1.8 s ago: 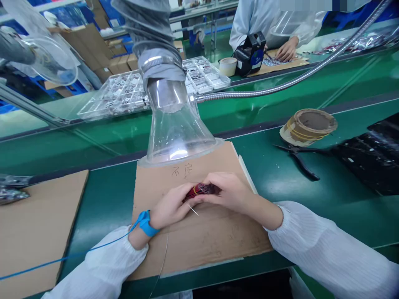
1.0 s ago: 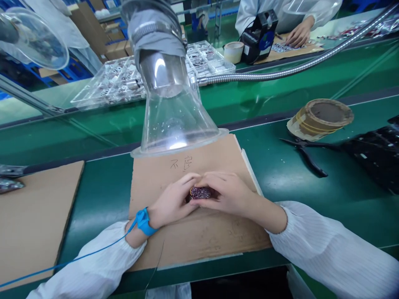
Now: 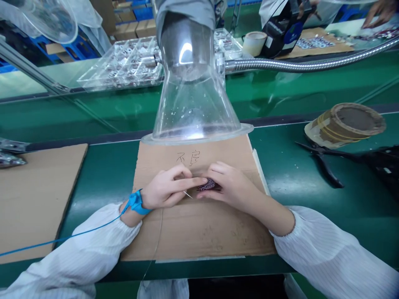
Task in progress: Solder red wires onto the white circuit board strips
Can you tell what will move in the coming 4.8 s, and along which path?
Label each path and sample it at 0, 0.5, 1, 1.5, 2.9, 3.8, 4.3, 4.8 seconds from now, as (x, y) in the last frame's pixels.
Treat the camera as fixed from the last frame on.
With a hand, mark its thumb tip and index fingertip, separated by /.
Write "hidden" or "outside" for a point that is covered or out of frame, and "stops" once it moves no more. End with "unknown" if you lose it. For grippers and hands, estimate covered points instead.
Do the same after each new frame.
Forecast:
left hand: (183, 182)/(205, 183) (183, 185)/(204, 184) (186, 183)/(208, 186) (186, 182)/(211, 184) (185, 182)/(205, 187) (185, 184)/(204, 188) (184, 184)/(199, 191) (180, 184)/(194, 193)
right hand: (196, 198)/(203, 186) (198, 188)/(207, 189) (200, 193)/(206, 187) (200, 199)/(207, 187) (206, 180)/(203, 183) (208, 187)/(206, 184) (213, 186)/(209, 183) (216, 184)/(211, 181)

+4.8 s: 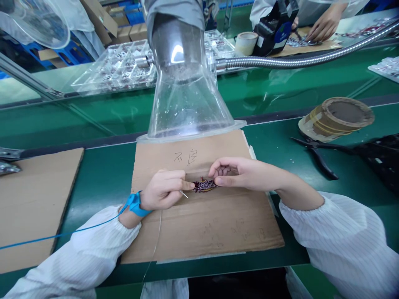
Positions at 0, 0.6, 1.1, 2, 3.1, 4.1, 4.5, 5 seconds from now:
bundle of red wires: (204, 185) (206, 183) (204, 184) (210, 176) (203, 175) (200, 195) (200, 197) (203, 213)
solder wire: (184, 194) (190, 193) (191, 187) (181, 189) (182, 187) (196, 213) (187, 212) (164, 244)
left hand: (178, 183)/(193, 191) (184, 182)/(206, 186) (184, 178)/(204, 180) (196, 182)/(197, 166) (192, 172)/(191, 172) (211, 204)/(206, 198) (210, 207)/(202, 214) (214, 212)/(210, 226)
right hand: (213, 182)/(209, 179) (209, 199)/(201, 176) (201, 189)/(203, 187) (200, 184)/(208, 183) (194, 185)/(196, 173) (199, 184)/(208, 193) (203, 186)/(212, 196) (200, 198)/(212, 203)

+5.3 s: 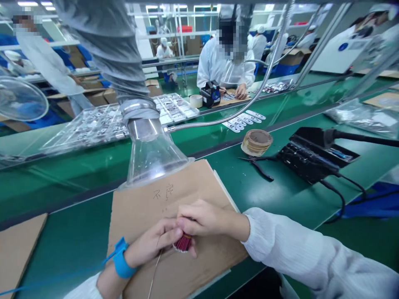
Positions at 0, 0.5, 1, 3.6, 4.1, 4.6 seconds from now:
bundle of red wires: (183, 241) (227, 161) (236, 152) hidden (236, 156) (236, 156)
solder wire: (156, 267) (155, 263) hidden (132, 246) (133, 249) (133, 246)
white circuit board strip: (231, 126) (231, 126) (231, 126) (167, 205) stops
white circuit board strip: (251, 117) (251, 117) (251, 117) (251, 117) (251, 117) (201, 141)
white circuit board strip: (256, 115) (256, 115) (256, 115) (256, 115) (256, 115) (208, 138)
left hand: (187, 227)/(193, 251) (178, 207)/(183, 214) (157, 194)/(159, 197) (163, 194)/(167, 188) (164, 195)/(167, 188) (161, 192)/(165, 187)
right hand: (175, 224)/(185, 226) (221, 152)/(224, 159) (232, 150)/(238, 152) unknown

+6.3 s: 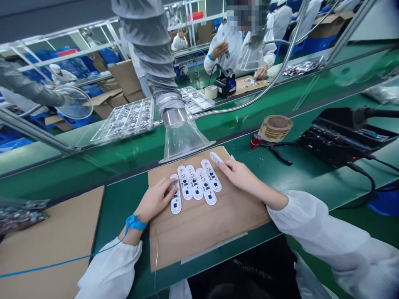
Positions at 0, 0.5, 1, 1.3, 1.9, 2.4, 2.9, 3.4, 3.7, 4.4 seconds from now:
solder wire: (156, 241) (174, 200) (167, 220) (168, 218) (170, 220) (171, 221) (204, 219) (153, 236) (159, 226) (167, 224)
black soldering iron: (374, 114) (374, 114) (374, 114) (374, 114) (374, 114) (374, 114) (374, 114) (374, 114) (331, 133) (252, 168)
white circuit board strip: (175, 195) (174, 185) (168, 198) (168, 199) (171, 199) (171, 201) (174, 207) stops
white circuit board strip: (185, 183) (182, 183) (176, 197) (177, 198) (181, 198) stops
white circuit board strip: (206, 187) (206, 187) (196, 200) (195, 194) (200, 195) stops
white circuit board strip: (211, 175) (209, 176) (207, 187) (206, 186) (208, 185) (208, 185) (209, 188) stops
white circuit board strip: (218, 161) (216, 172) (212, 179) (211, 178) (215, 179) (215, 177) (219, 185) stops
left hand: (176, 185)/(178, 180) (180, 192)/(178, 181) (179, 211)/(183, 197) (180, 212)/(182, 199) (182, 211)/(185, 197) (183, 212)/(185, 196) (205, 220)/(202, 230) (170, 198)/(167, 200) (176, 187)/(172, 189) (180, 187)/(179, 190)
right hand: (217, 163)/(222, 175) (216, 168)/(214, 165) (208, 218)/(198, 199) (205, 214)/(197, 196) (206, 212)/(200, 196) (206, 209)/(200, 195) (208, 221)/(215, 221) (384, 142)/(362, 146) unknown

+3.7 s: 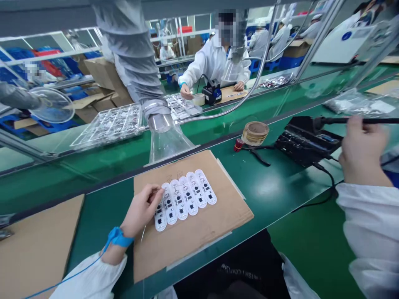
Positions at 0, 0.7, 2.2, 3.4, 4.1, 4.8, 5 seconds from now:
solder wire: (144, 233) (153, 230) (152, 230) (152, 231) (151, 230) (151, 230) (144, 226)
black soldering iron: (297, 137) (232, 169) (227, 176) (220, 179) stops
left hand: (162, 191)/(159, 193) (166, 191)/(165, 194) (168, 193)/(169, 197) (167, 192)/(168, 196) (165, 191)/(165, 194) (166, 191)/(166, 195) (159, 189)/(159, 191)

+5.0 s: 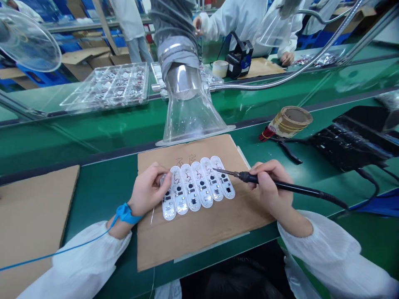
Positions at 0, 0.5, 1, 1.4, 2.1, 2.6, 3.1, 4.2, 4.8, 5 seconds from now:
solder wire: (153, 216) (153, 216) (154, 217) (153, 218) (151, 216) (151, 215) (152, 216) (129, 219) (132, 221) (133, 222)
black soldering iron: (259, 179) (242, 187) (241, 187) (238, 188) (238, 189) (231, 189) (226, 191) (225, 193) (217, 196) (214, 196)
left hand: (170, 175)/(171, 178) (171, 176)/(172, 180) (172, 177)/(172, 181) (171, 177)/(172, 182) (166, 173)/(166, 178) (169, 175)/(168, 180) (171, 177)/(170, 183) (156, 173)/(159, 175) (150, 181)/(150, 182) (151, 182)/(152, 184)
right hand: (253, 172)/(250, 177) (236, 179)/(235, 183) (234, 180)/(234, 184) (229, 182)/(230, 185) (232, 182)/(231, 185) (223, 183)/(223, 186) (219, 184)/(220, 189) (215, 187)/(216, 189) (207, 189)/(208, 191) (204, 189)/(205, 193)

